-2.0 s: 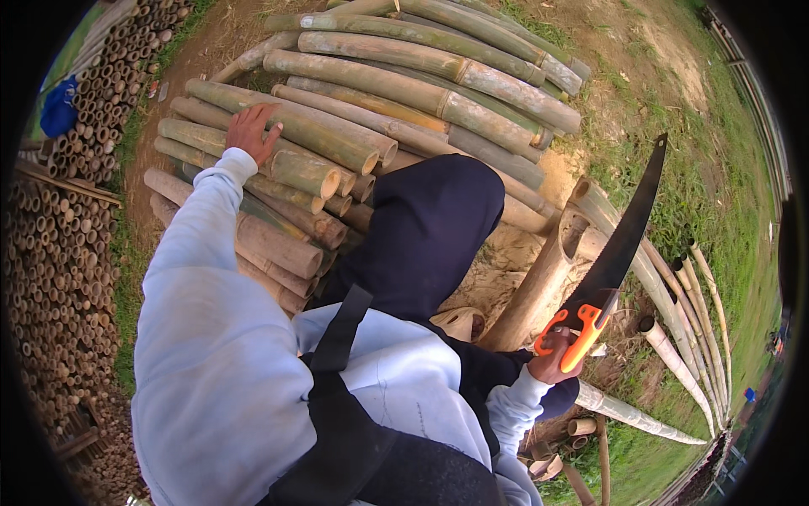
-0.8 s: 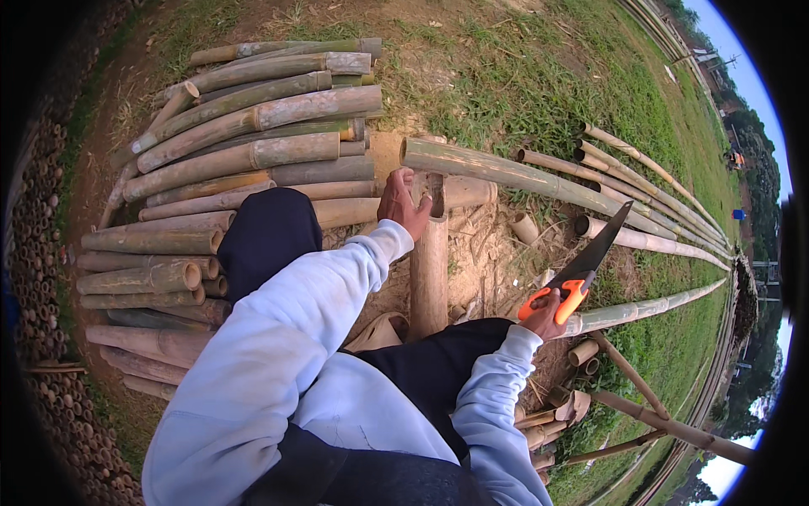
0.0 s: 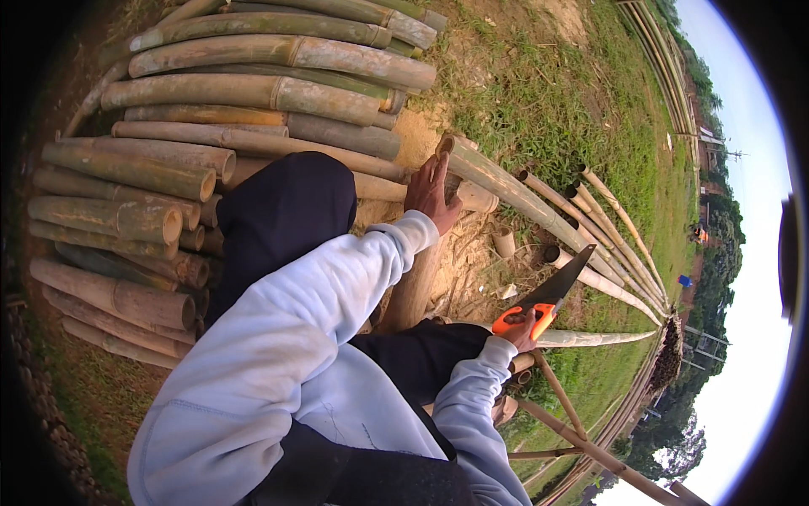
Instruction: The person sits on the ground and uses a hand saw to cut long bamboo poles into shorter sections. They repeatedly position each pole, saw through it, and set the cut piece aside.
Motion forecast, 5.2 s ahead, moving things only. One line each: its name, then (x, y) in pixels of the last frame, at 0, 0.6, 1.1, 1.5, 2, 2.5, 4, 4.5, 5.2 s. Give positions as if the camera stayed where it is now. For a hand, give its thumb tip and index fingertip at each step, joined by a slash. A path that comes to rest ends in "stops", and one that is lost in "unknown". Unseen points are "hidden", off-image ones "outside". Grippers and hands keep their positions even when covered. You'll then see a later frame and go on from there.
long green bamboo pole: (533, 209) (533, 209) (556, 222) (551, 224) (503, 189) (444, 181) (416, 171) (416, 171) (432, 172)
left hand: (454, 197)/(440, 150) (459, 204)/(462, 160) (457, 177)/(480, 140) (458, 181)/(471, 150) (272, 104)/(299, 63) (195, 134)/(219, 78) (268, 167)/(271, 156) (268, 165)/(275, 154) (282, 136)/(305, 103)
right hand: (533, 310)/(528, 314) (530, 312)/(522, 317) (515, 301)/(510, 306) (511, 295)/(505, 299) (524, 306)/(519, 312) stops

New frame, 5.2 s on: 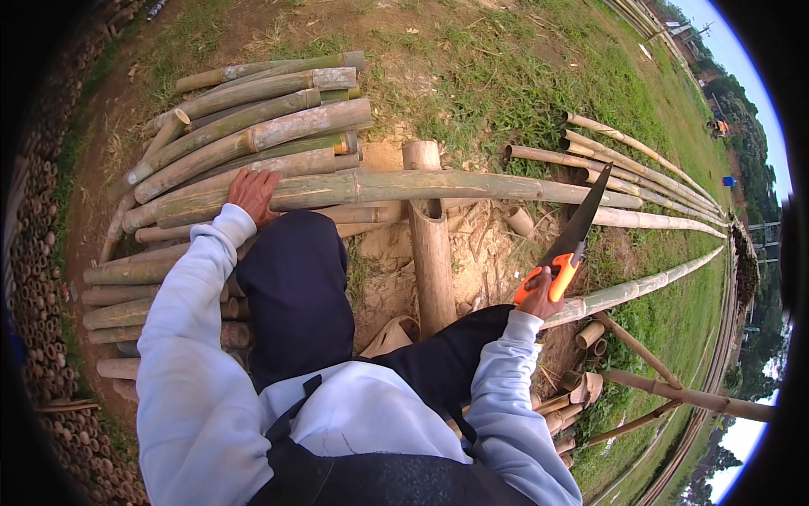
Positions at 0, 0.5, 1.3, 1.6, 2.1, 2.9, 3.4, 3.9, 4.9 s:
hand saw with orange handle: (569, 240) (569, 234) (562, 225) (562, 228) (566, 231) (571, 245) (573, 239) (569, 235) (547, 223)
long green bamboo pole: (411, 185) (407, 155) (397, 161) (397, 161) (397, 161) (397, 161) (397, 161) (397, 161) (428, 182)
thin tan bamboo stick: (171, 233) (171, 233) (249, 224) (253, 218) (253, 183) (326, 134) (329, 141) (324, 147) (265, 188)
left hand: (272, 208)/(277, 175) (273, 178)/(282, 131) (283, 228)/(288, 214) (278, 219)/(283, 203) (279, 195)/(265, 163) (415, 151)/(387, 128) (407, 148)/(388, 129) (397, 168)/(392, 130) (329, 203)/(336, 167)
right hand: (548, 268)/(542, 272) (545, 268)/(540, 272) (541, 265)/(534, 270) (543, 267)/(537, 272) (547, 265)/(539, 270) (554, 272)/(543, 278) (548, 270)/(543, 274) (544, 270)/(540, 272) (519, 272)/(520, 270)

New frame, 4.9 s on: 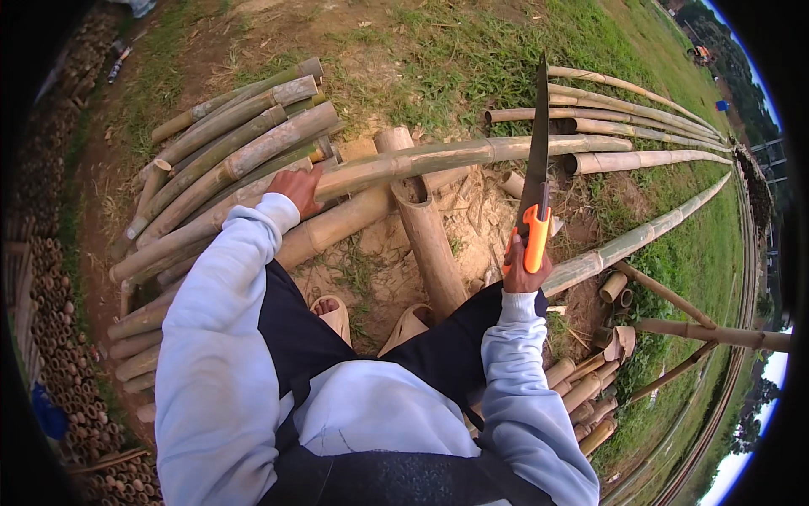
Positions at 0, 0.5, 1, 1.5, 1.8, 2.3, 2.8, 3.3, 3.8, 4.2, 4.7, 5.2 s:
hand saw with orange handle: (536, 177) (431, 192) (405, 218) (396, 211) (409, 247) (409, 254) (409, 256) (410, 258) (410, 258) (397, 219) (386, 183) (391, 182)
long green bamboo pole: (404, 163) (400, 174) (408, 171) (405, 171) (400, 173) (398, 173) (398, 174) (398, 173) (397, 173) (404, 171) (400, 171) (373, 180)
thin tan bamboo stick: (253, 207) (272, 215) (265, 213) (263, 215) (262, 218) (261, 220) (263, 220) (262, 219) (262, 219) (263, 217) (264, 224) (321, 237)
left hand: (317, 206)/(316, 170) (314, 220)/(309, 186) (301, 224)/(301, 188) (301, 224)/(298, 190) (300, 226)/(298, 193) (302, 225)/(297, 196) (303, 226)/(298, 196) (303, 224)/(298, 193) (305, 225)/(300, 192) (304, 224)/(301, 189) (314, 223)/(307, 181) (342, 211)/(322, 176)
right hand: (518, 234)/(519, 231) (441, 270)/(444, 263) (418, 287)/(428, 292) (401, 277)/(409, 279) (415, 313)/(421, 313) (420, 328)/(424, 323) (421, 332)/(423, 323) (421, 334)/(425, 329) (422, 333)/(425, 329) (407, 297)/(414, 301) (391, 248)/(397, 254) (403, 244)/(406, 244)

